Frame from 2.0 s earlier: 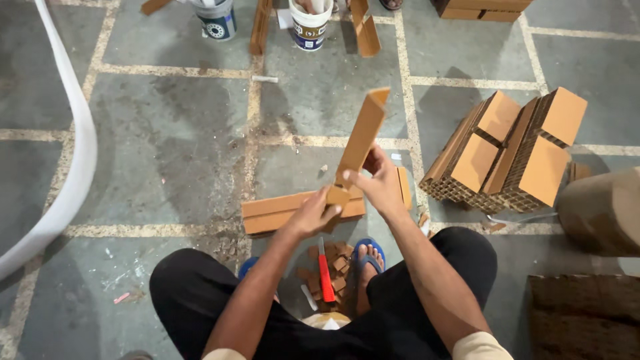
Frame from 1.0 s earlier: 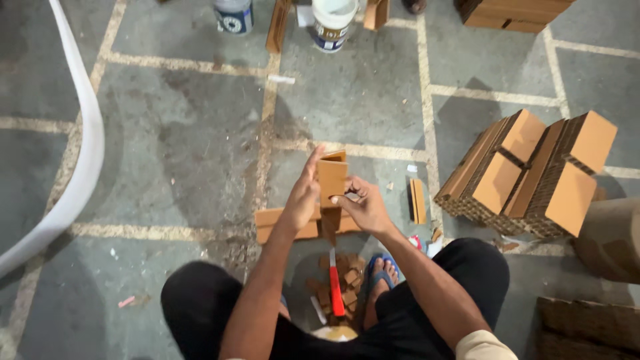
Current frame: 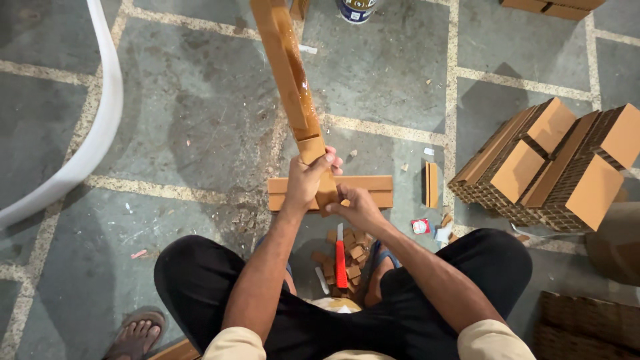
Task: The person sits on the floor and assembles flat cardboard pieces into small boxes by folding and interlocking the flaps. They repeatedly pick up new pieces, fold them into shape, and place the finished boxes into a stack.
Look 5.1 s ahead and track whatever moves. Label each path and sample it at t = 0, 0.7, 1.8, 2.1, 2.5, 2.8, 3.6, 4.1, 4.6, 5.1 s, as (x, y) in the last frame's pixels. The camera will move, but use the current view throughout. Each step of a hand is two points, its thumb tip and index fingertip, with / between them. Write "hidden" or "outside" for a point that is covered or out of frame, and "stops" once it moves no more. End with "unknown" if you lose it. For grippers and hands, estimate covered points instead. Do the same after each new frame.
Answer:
long folded cardboard strip: (302, 120) (332, 184) (338, 219) (341, 218) (339, 219) (339, 219) (340, 213) stops
block of interlocked cardboard pieces: (335, 193) (335, 193) (341, 191) (347, 187) (339, 190) (333, 200) (345, 198) (343, 204) (345, 193) (349, 179)
left hand: (329, 154)/(332, 151) (319, 196)/(316, 184) (322, 234)/(329, 191) (324, 226)/(331, 191) (334, 231)/(327, 193) (322, 213)/(311, 188) (289, 210)/(276, 208) (293, 210)/(279, 205) (335, 211)/(317, 182) (335, 231)/(340, 190)
right hand: (328, 208)/(329, 199) (371, 189)/(382, 160) (360, 231)/(360, 198) (355, 227)/(355, 190) (350, 230)/(352, 191) (354, 211)/(369, 186) (394, 215)/(401, 210) (394, 224)/(405, 219) (365, 232)/(386, 197) (366, 227)/(369, 189)

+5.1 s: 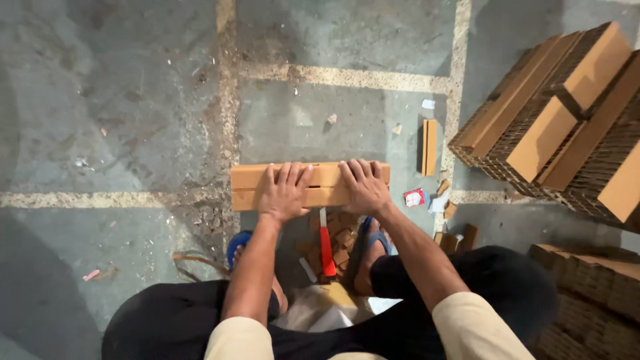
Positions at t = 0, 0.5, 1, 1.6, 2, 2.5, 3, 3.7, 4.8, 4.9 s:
left hand: (306, 212)/(308, 167) (305, 211)/(308, 166) (308, 209)/(313, 165) (323, 207)/(313, 164) (291, 192)/(297, 172) (292, 190)/(299, 171) (295, 191)/(298, 172) (272, 172)/(255, 166) (280, 203)/(268, 161) (277, 200)/(281, 166)
right hand: (342, 207)/(343, 164) (341, 208)/(343, 163) (334, 209)/(336, 165) (325, 203)/(330, 166) (330, 201)/(329, 165) (313, 222)/(315, 171) (304, 206)/(308, 166) (306, 208)/(309, 166) (298, 202)/(305, 161) (300, 199)/(304, 159)

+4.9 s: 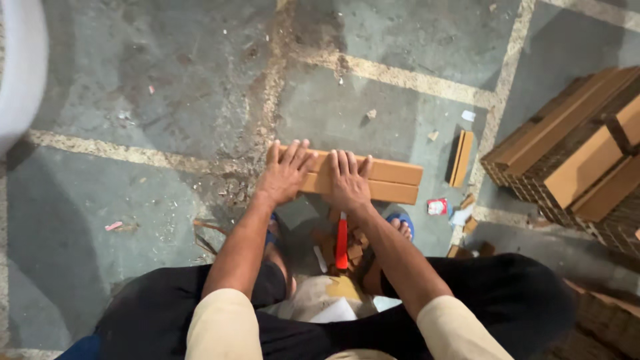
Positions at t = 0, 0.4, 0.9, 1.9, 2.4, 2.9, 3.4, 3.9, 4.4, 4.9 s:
block of interlocked cardboard pieces: (345, 177) (344, 174) (343, 175) (345, 177) (345, 166) (345, 168) (346, 168) (354, 167) (356, 172) (348, 173)
left hand: (302, 188)/(313, 155) (306, 171)/(317, 152) (303, 172)/(314, 152) (341, 202)/(349, 155) (296, 163)/(307, 145) (314, 190)/(312, 141) (332, 190)/(338, 144) (319, 189)/(321, 137) (314, 191)/(313, 144) (275, 152)/(273, 163)
right hand: (324, 191)/(335, 152) (337, 207)/(351, 155) (385, 198)/(386, 166) (370, 202)/(386, 160) (391, 195)/(402, 157) (379, 199)/(398, 155) (363, 190)/(373, 151) (390, 197)/(400, 152) (392, 201)/(407, 160) (427, 171)/(417, 175)

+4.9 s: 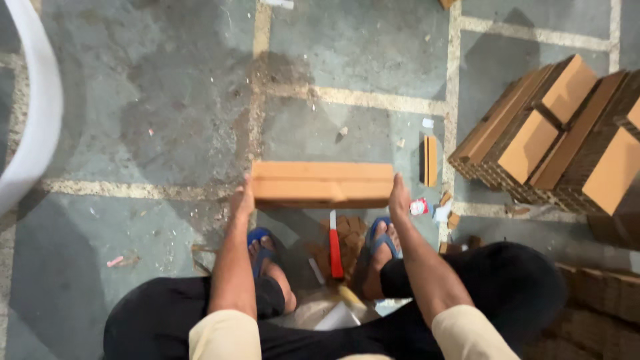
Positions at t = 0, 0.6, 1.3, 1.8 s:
left hand: (249, 173)/(250, 186) (303, 163)/(293, 149) (317, 162)/(298, 143) (312, 171)/(296, 148)
right hand: (395, 173)/(389, 178) (360, 158)/(370, 142) (327, 147)/(335, 132) (361, 154)/(366, 135)

